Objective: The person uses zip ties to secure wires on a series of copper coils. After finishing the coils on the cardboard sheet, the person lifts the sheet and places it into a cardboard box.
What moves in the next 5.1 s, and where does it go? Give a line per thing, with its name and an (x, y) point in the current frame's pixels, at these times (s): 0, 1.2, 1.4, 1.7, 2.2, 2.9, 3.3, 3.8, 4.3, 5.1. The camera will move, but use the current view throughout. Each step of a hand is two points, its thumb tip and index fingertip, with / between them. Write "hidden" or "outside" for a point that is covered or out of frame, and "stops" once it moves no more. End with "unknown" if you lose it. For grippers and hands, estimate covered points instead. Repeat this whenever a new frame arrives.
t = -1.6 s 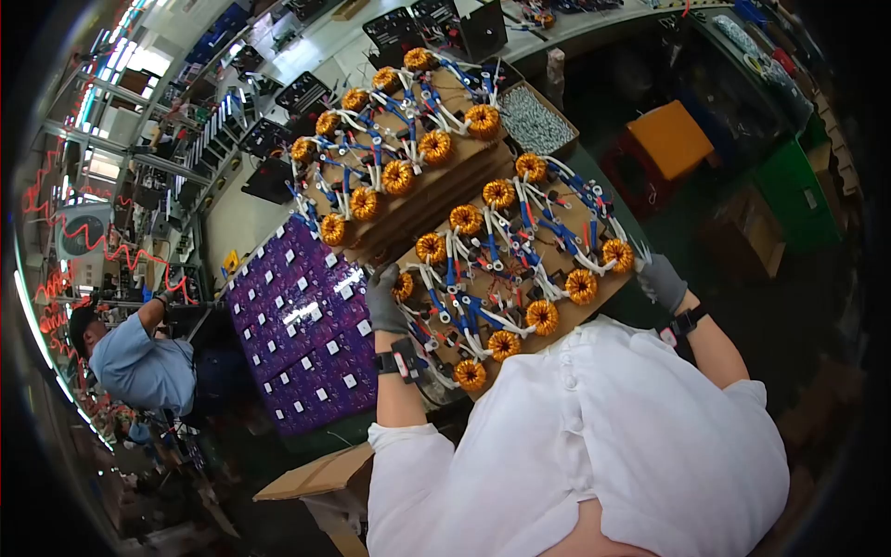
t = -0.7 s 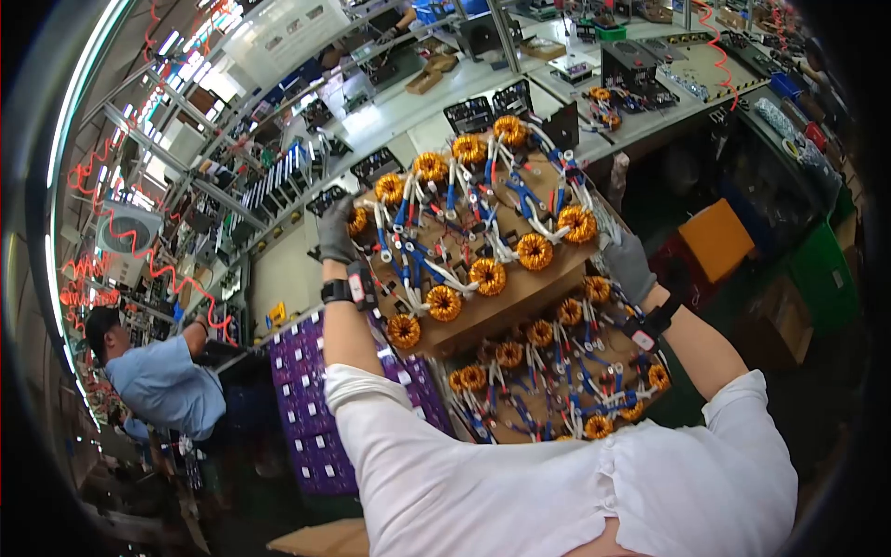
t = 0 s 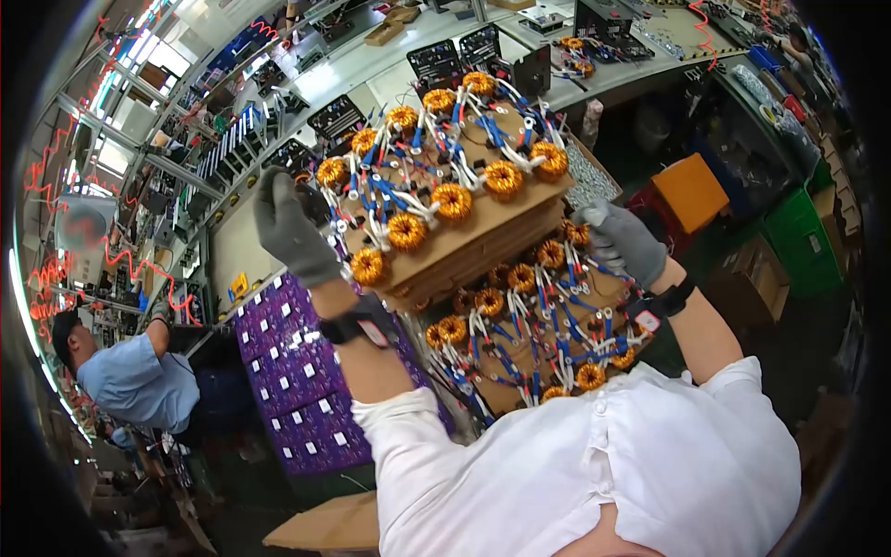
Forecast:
bunch of white zip ties: (585, 210) (679, 261) (667, 248) (654, 252) (651, 252) (647, 243) (650, 245) (645, 267) (649, 269) (662, 256)
left hand: (279, 175)/(284, 168) (649, 297)/(628, 287) (655, 289)/(636, 286) (655, 288)/(636, 286) (652, 291)/(634, 291) (652, 291)/(635, 291) (654, 290)/(636, 291) (650, 296)/(635, 293) (661, 301)/(660, 304) (654, 294)/(652, 293)
right hand: (590, 211)/(579, 224) (679, 269)/(674, 272) (668, 267)/(663, 266) (659, 273)/(653, 272) (658, 274)/(653, 273) (653, 263)/(649, 265) (658, 264)/(657, 265) (652, 286)/(645, 284) (651, 292)/(643, 288) (657, 273)/(654, 275)

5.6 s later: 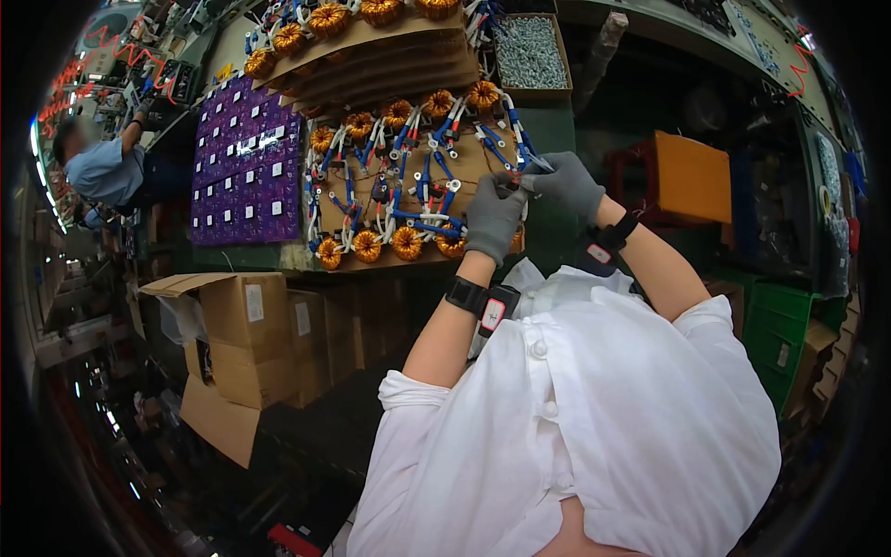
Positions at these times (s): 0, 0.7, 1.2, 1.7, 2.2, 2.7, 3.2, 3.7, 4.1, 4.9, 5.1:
bunch of white zip ties: (540, 166) (535, 173) (508, 199) (509, 185) (502, 178) (496, 173) (495, 172) (496, 166) (487, 179) (495, 182) (496, 175)
left hand: (521, 190)/(515, 187) (491, 203)/(476, 190) (471, 198)/(447, 175) (489, 209)/(457, 190) (486, 204)/(474, 193) (487, 204)/(474, 193) (486, 204)/(473, 194) (485, 203)/(473, 194) (489, 203)/(475, 196) (483, 209)/(481, 212) (478, 203)/(485, 207)
right hand: (523, 180)/(526, 181) (525, 182)/(524, 188) (504, 203)/(504, 200) (506, 187)/(502, 193) (494, 195)/(498, 190) (489, 192)/(497, 189) (491, 192)/(500, 188) (490, 190)/(498, 187) (486, 198)/(493, 190) (484, 198)/(492, 189) (485, 190)/(487, 187)

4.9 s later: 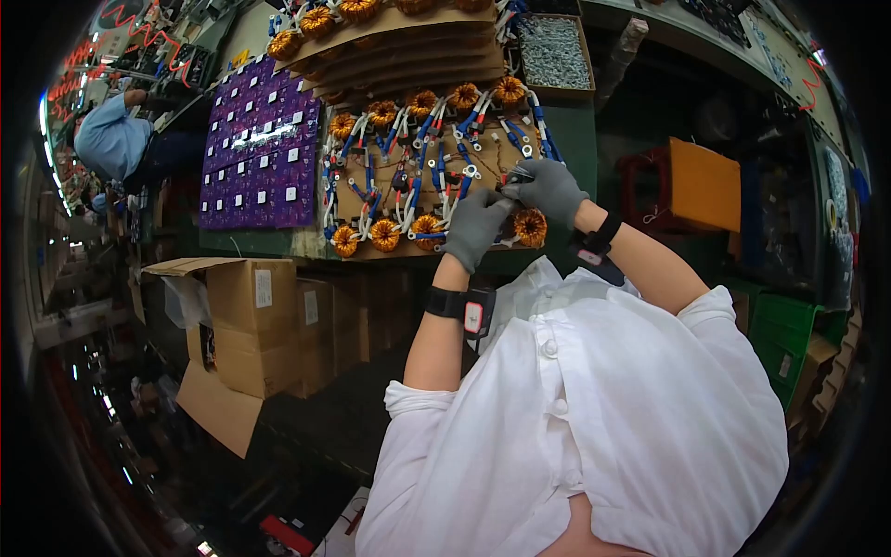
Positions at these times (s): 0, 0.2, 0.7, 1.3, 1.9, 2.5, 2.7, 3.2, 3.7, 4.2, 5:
bunch of white zip ties: (519, 175) (521, 169) (526, 161) (525, 153) (492, 167) (488, 171) (486, 166) (478, 165) (466, 167) (465, 175) (473, 165)
left hand: (507, 202)/(504, 205) (503, 195)/(510, 200) (502, 194)/(502, 197) (514, 191)/(497, 179) (452, 190)/(434, 163) (452, 202)/(452, 181) (448, 196)/(446, 186) (452, 202)/(447, 190) (456, 201)/(449, 188) (443, 203)/(441, 206) (443, 199)/(444, 200)
right hand: (508, 191)/(516, 183) (510, 183)/(511, 181) (512, 179)/(515, 178) (510, 174)/(513, 173) (477, 180)/(477, 182) (472, 185)/(479, 188) (472, 185)/(481, 186) (465, 182)/(474, 181) (455, 190)/(468, 183) (446, 192)/(462, 184) (453, 176)/(457, 184)

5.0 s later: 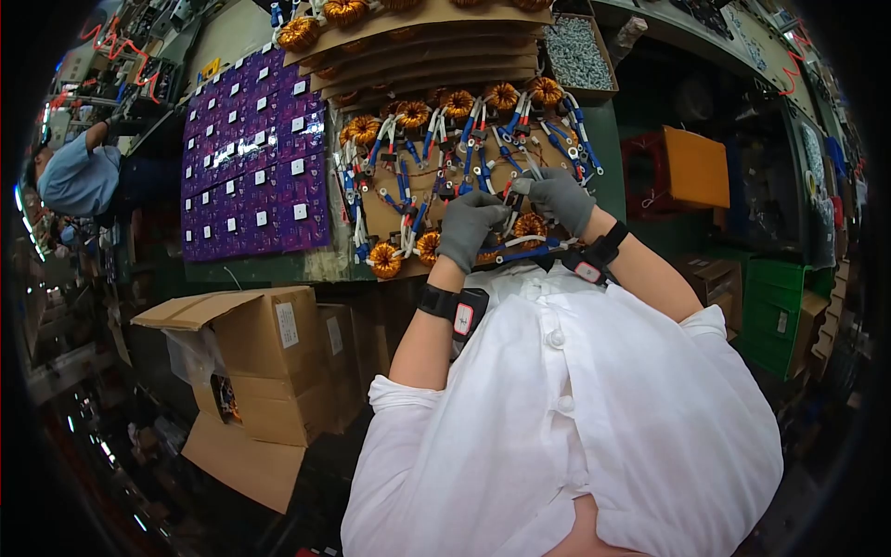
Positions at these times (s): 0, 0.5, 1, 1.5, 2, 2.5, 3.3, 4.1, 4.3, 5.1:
bunch of white zip ties: (533, 170) (521, 178) (495, 174) (479, 180) (463, 183) (456, 178) (453, 180) (457, 172) (453, 176) (454, 179)
left hand: (504, 207)/(503, 207) (513, 199)/(495, 183) (451, 206)/(441, 192) (450, 209)/(443, 197) (454, 217)/(442, 201) (454, 217)/(441, 200) (434, 216)/(441, 220) (442, 216)/(445, 217) (446, 211)/(447, 213) (450, 206)/(439, 196)
right hand: (516, 183)/(515, 190) (505, 193)/(507, 193) (496, 178)/(486, 182) (471, 198)/(476, 195) (457, 205)/(465, 199) (456, 204)/(463, 201) (447, 199)/(457, 200) stops

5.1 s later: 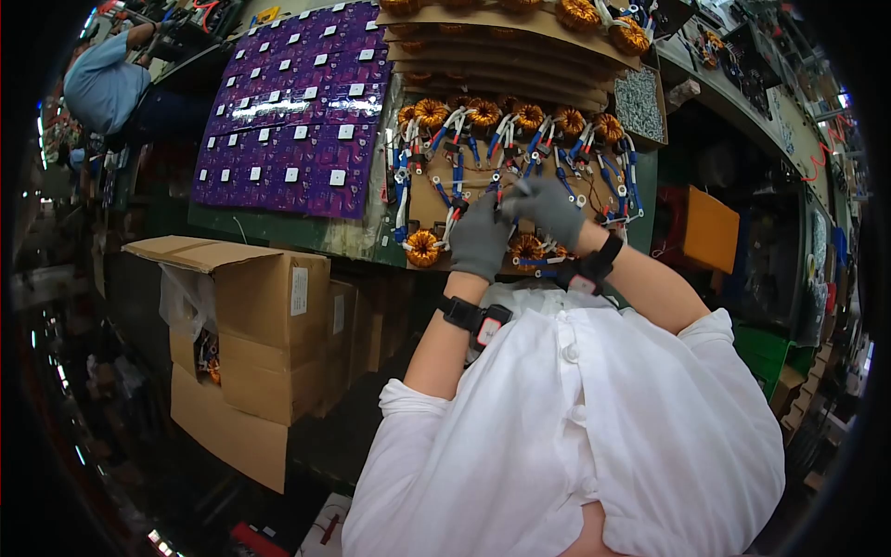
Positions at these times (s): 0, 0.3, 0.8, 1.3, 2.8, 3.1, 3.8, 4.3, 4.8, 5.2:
bunch of white zip ties: (517, 185) (485, 172) (487, 139) (480, 191) (463, 202) (461, 196) (463, 186) (470, 190) (469, 192) (441, 207)
left hand: (504, 210)/(494, 198) (513, 204)/(497, 202) (449, 222)/(441, 203) (451, 223)/(440, 206) (443, 222)/(440, 216) (447, 219)/(438, 224) (435, 218)/(443, 212) (444, 218)/(447, 219) (451, 217)/(450, 218) (460, 213)/(454, 198)
right hand: (507, 201)/(510, 202) (486, 182)/(486, 174) (478, 148)/(480, 152) (483, 201)/(484, 199) (454, 211)/(461, 207) (448, 209)/(458, 199) (450, 191)/(458, 203) (454, 197)/(462, 206) (453, 202)/(459, 208) (433, 221)/(433, 218)

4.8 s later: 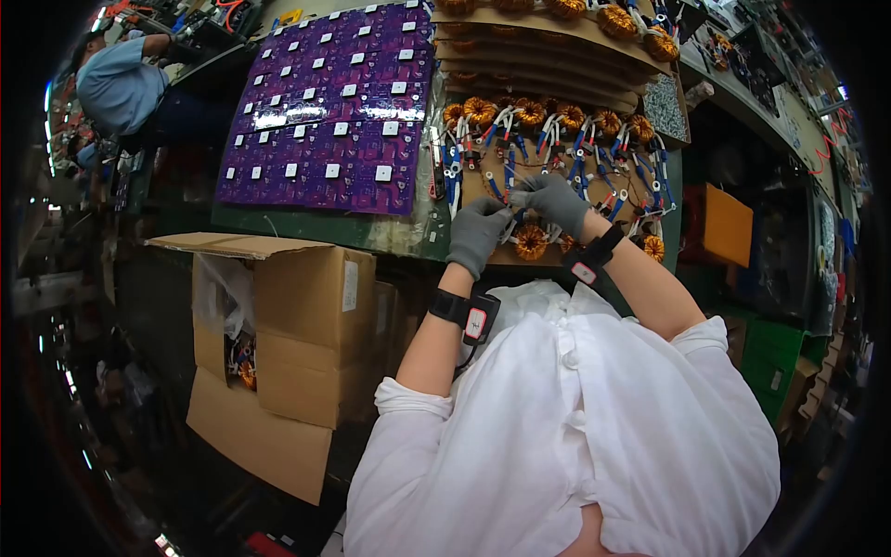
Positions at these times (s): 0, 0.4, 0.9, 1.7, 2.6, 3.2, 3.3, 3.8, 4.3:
bunch of white zip ties: (525, 185) (506, 198) (518, 137) (529, 126) (506, 113) stops
left hand: (507, 210)/(505, 211) (512, 207)/(505, 193) (467, 161)/(478, 146) (486, 131)/(486, 116) (481, 118)/(479, 110) (482, 119)/(477, 115) (480, 120)/(478, 114) (474, 116)/(470, 110) (477, 127)/(474, 125)
right hand: (510, 195)/(514, 201) (499, 211)/(496, 209) (512, 139)/(514, 141) (519, 123)/(521, 130) (496, 119)/(506, 122) (494, 107)/(499, 109) (497, 109)/(500, 112) (485, 113)/(491, 113) (481, 111)/(493, 115)

